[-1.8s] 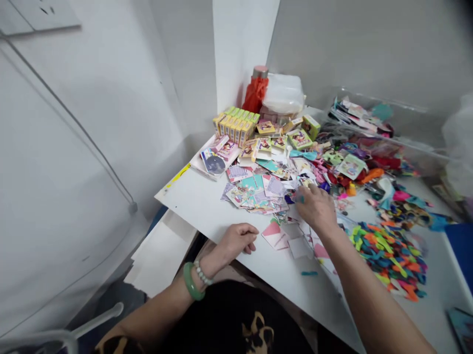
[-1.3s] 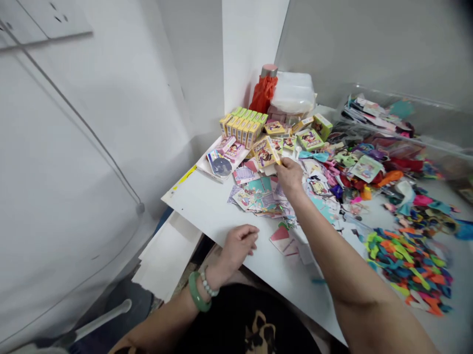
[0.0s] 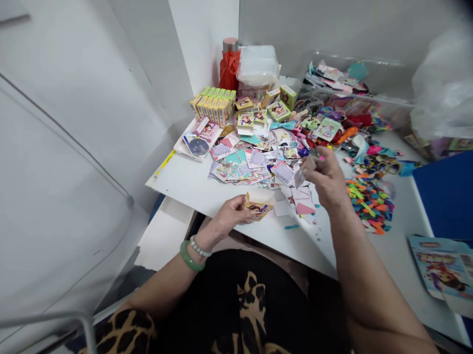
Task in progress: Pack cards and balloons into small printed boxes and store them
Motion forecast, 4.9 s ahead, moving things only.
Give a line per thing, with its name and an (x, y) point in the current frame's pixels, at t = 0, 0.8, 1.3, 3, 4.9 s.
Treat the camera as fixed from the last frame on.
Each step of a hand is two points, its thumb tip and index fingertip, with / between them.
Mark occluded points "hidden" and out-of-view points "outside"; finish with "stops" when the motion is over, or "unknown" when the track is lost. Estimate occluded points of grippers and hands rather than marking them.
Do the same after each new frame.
small yellow printed box: (257, 207) (257, 209) (258, 206) (289, 218) (277, 185)
small dark picture card: hidden (302, 207) (298, 193) hidden hidden
left hand: (262, 214)/(256, 205) (260, 211)/(255, 207) (262, 209)/(258, 205) (286, 224)/(285, 215) (274, 191)/(274, 187)
right hand: (300, 171)/(306, 150) (290, 208)/(283, 203) (300, 194)/(297, 191) unknown

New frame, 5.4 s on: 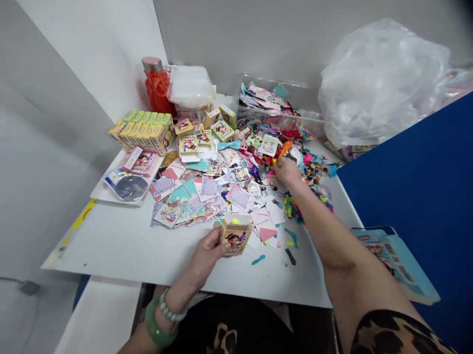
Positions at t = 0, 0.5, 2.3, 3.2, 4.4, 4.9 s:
small yellow printed box: (236, 236) (237, 240) (245, 313) (237, 317) (244, 319) (252, 313)
orange balloon: (275, 163) (280, 174) hidden hidden hidden hidden
left hand: (234, 243)/(234, 232) (236, 245)/(235, 234) (243, 301)/(252, 301) (240, 311)/(248, 296) (240, 312)/(251, 300) (252, 301)/(255, 289)
right hand: (273, 167)/(274, 166) (282, 178)/(283, 182) (251, 297)/(251, 292) (255, 315)/(239, 304) (257, 317)/(240, 304) (262, 303)/(249, 299)

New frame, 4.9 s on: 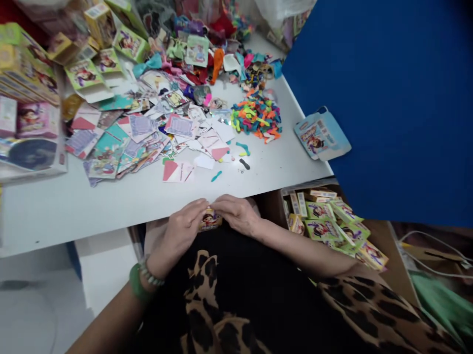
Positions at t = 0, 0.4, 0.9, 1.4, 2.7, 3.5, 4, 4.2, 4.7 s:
small green printed box: (86, 77) (86, 77) (86, 77) (85, 92) (154, 193) (181, 225) (150, 213) (158, 209) (173, 199)
lilac printed card: (180, 126) (180, 126) hidden hidden (183, 129) (186, 201) hidden hidden hidden
small dark picture card: hidden hidden hidden hidden hidden hidden hidden (211, 167) (201, 151)
left hand: (206, 210)/(212, 204) (209, 194)/(217, 190) (156, 194)/(165, 193) (145, 194)/(156, 195) (161, 193)/(161, 187) (186, 227)/(194, 216) (153, 216)/(158, 202) (159, 211)/(163, 198) (179, 199)/(181, 188)

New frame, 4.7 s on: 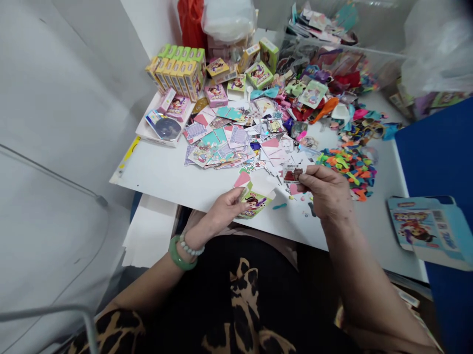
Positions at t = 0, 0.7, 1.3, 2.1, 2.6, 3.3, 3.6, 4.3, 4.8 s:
small green printed box: (252, 204) (260, 205) (245, 181) (258, 200) (269, 195) (258, 176) (257, 178) (267, 201) (265, 202)
small teal balloon: (279, 206) (279, 206) (279, 206) (280, 201) (284, 186) hidden hidden hidden hidden
small clear trinket packet: hidden hidden hidden hidden hidden (314, 128) (305, 141) (277, 185) (276, 191)
left hand: (256, 205)/(255, 196) (259, 205)/(258, 194) (245, 185)/(242, 175) (257, 203)/(254, 192) (265, 202)/(265, 192) (258, 181)/(256, 175) (256, 184)/(255, 175) (268, 206)/(269, 195) (265, 208)/(267, 195)
right hand: (298, 175)/(303, 176) (301, 189)/(302, 177) (302, 184)/(293, 174) (293, 201)/(284, 201) (295, 186)/(285, 189) (310, 140)/(304, 137) unknown

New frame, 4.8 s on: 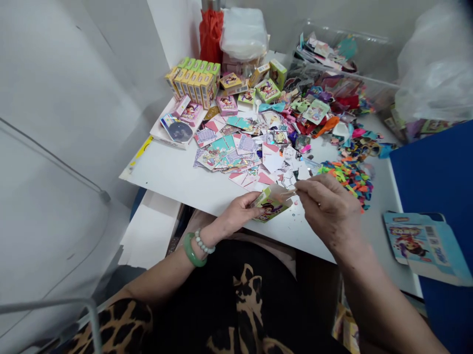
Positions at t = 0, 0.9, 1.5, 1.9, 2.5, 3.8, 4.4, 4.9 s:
small green printed box: (272, 205) (274, 209) (266, 240) (264, 243) (267, 246) hidden hidden hidden
small green printed box: (268, 90) (268, 90) (268, 90) (268, 90) (268, 90) (268, 90) (257, 91) (254, 108)
left hand: (271, 210)/(272, 199) (274, 217)/(277, 204) (269, 223)/(279, 235) (268, 226)/(269, 226) (272, 230)/(275, 236) (234, 181)/(239, 183) (234, 184)/(240, 189) (239, 184)/(243, 187)
right hand: (301, 187)/(290, 191) (285, 213)/(274, 210) (276, 230)/(274, 230) (277, 233)/(267, 227) (277, 235)/(267, 235) (300, 137)/(296, 132) (258, 101)/(261, 91) (265, 119)/(261, 100)

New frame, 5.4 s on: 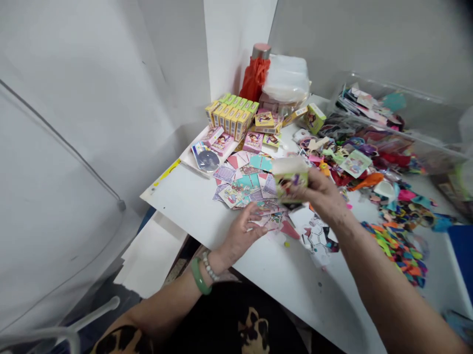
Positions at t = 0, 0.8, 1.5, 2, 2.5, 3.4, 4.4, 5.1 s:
small green printed box: (290, 183) (249, 209) (286, 236) (273, 221) (282, 236) (308, 247) (309, 254) (330, 259)
grey-blue printed card: hidden (283, 166) (311, 240) hidden hidden hidden hidden hidden
black card with white edge: hidden (258, 241) (258, 241) (258, 241) (315, 230) hidden hidden hidden
few small colourful balloons: hidden hidden hidden hidden hidden hidden (379, 266) (390, 258)
left hand: (270, 229)/(261, 206) (255, 222)/(251, 212) (283, 249)/(285, 243) (273, 233)/(271, 220) (280, 246)/(277, 239) (315, 258)/(303, 246) (316, 263)/(306, 251) (324, 268)/(317, 261)
right hand: (288, 188)/(285, 178) (289, 168)/(286, 170) (343, 250)/(321, 249) (281, 246)/(286, 229) (342, 244)/(338, 248) (352, 249)/(342, 246) (377, 260)/(375, 263) (389, 259)/(389, 261)

